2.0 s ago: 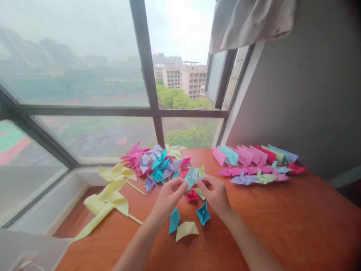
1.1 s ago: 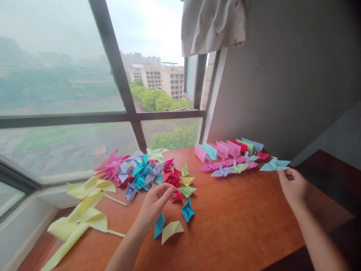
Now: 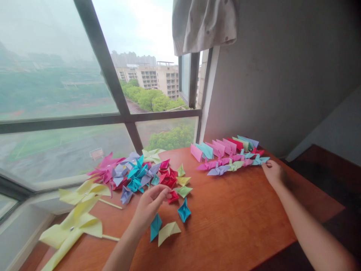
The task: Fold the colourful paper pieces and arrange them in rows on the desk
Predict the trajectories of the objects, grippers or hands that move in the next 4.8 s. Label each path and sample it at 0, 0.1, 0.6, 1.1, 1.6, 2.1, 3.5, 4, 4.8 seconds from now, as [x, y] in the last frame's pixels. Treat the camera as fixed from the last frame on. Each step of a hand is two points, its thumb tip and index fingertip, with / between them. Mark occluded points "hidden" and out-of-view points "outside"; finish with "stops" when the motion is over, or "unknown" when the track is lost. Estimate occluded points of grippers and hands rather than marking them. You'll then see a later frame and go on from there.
lavender paper crane: [149, 175] [149, 175] [149, 175] [149, 175] [149, 175] [149, 175] [178, 182] [176, 182] [174, 187]
left hand: [169, 190]/[172, 193] [170, 190]/[172, 193] [170, 190]/[171, 192] [167, 190]/[170, 193] [153, 186]/[154, 183] [151, 182]/[153, 178] [173, 200]/[179, 196] [168, 190]/[168, 190] [171, 190]/[171, 197]
right hand: [263, 164]/[263, 164] [263, 164]/[263, 164] [262, 164]/[262, 162] [238, 153]/[237, 150] [188, 168]/[187, 169] [186, 174]/[184, 175] [178, 181]/[177, 182] [180, 178]/[180, 180] [179, 185]/[178, 180]

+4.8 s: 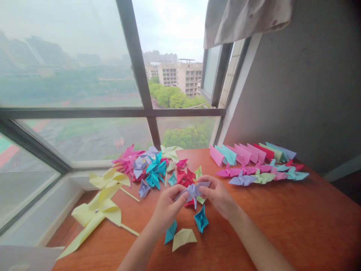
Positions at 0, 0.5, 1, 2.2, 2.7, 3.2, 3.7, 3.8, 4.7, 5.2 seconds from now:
lavender paper crane: [195, 190] [194, 188] [195, 185] [198, 177] [239, 181] [238, 191] [239, 192] [239, 191] [238, 190] [242, 193]
left hand: [191, 193]/[190, 200] [185, 191]/[183, 200] [183, 187]/[182, 196] [179, 186]/[181, 191] [167, 179]/[169, 184] stops
right hand: [199, 188]/[197, 183] [209, 179]/[207, 177] [211, 177]/[209, 175] [206, 178]/[205, 180] [242, 184]/[244, 186] [243, 196]/[247, 201] [243, 196]/[248, 199] [244, 196]/[248, 200] [242, 195]/[246, 197] [246, 195]/[248, 194]

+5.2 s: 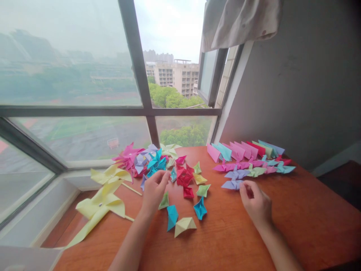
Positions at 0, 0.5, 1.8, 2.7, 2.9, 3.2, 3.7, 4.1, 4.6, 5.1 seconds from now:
teal paper crane: [156, 163] [156, 163] [160, 163] [176, 165] [184, 174] [191, 187] [198, 173] [198, 173] [193, 180] [193, 179]
left hand: [169, 173]/[171, 178] [159, 181]/[161, 186] [159, 169]/[158, 166] [173, 163]/[171, 167] [179, 169]/[177, 175] [188, 181]/[186, 187] [186, 174]/[184, 180] [193, 178]/[193, 186] [190, 179]/[191, 181] [192, 184]/[193, 183]
right hand: [240, 186]/[241, 186] [198, 175]/[196, 175] [198, 179]/[192, 177] [196, 179]/[192, 176] [196, 178]/[192, 177] [197, 179]/[191, 185] [200, 175]/[201, 184] [201, 173]/[200, 180] [197, 179]/[197, 184] [196, 180]/[197, 187]

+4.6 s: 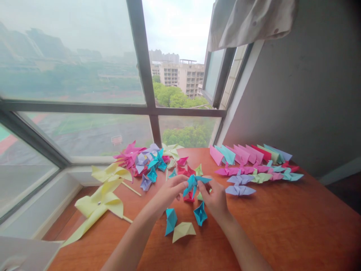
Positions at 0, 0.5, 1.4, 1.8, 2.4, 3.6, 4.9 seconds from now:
teal paper crane: [195, 184] [194, 183] [196, 181] [195, 182] [193, 185] [196, 185] [201, 175]
left hand: [191, 182]/[192, 185] [193, 188]/[194, 186] [193, 183]/[192, 187] [191, 184]/[188, 189] [192, 185]/[189, 191] [185, 184]/[185, 189] [192, 180]/[190, 190]
right hand: [199, 183]/[198, 188] [198, 183]/[199, 191] [201, 179]/[199, 185] [202, 179]/[199, 181] [198, 184]/[196, 184] [213, 181]/[213, 192] [205, 178]/[205, 185]

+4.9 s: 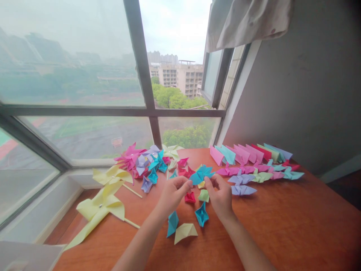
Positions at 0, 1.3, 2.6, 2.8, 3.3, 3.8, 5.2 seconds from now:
teal paper crane: [201, 175] [237, 172] [263, 186] stops
right hand: [206, 179]/[206, 186] [240, 177]/[241, 181] [261, 191]/[263, 194] [260, 190]/[262, 193] [260, 190]/[262, 193] [260, 190]/[261, 192] [253, 198]/[247, 194]

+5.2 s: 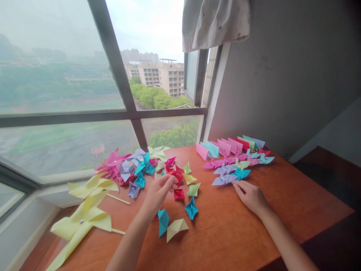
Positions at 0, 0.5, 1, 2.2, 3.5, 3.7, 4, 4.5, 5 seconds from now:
lavender paper crane: [127, 168] [127, 168] [127, 168] [178, 167] [177, 181] [176, 182] [176, 178] [179, 181] [181, 184]
left hand: [176, 177]/[178, 185] [172, 176]/[174, 183] [123, 174]/[123, 176] [180, 187]/[183, 177] [172, 181]/[171, 186] [173, 182]/[172, 187] [171, 180]/[170, 184] [177, 184]/[176, 190] [178, 185]/[177, 193]
right hand: [236, 186]/[231, 184] [236, 185]/[234, 186] [192, 165]/[190, 171] [183, 175]/[180, 184] [183, 176]/[184, 184] [183, 176]/[184, 183] [184, 176]/[183, 179] [185, 177]/[183, 180] [186, 174]/[185, 182]

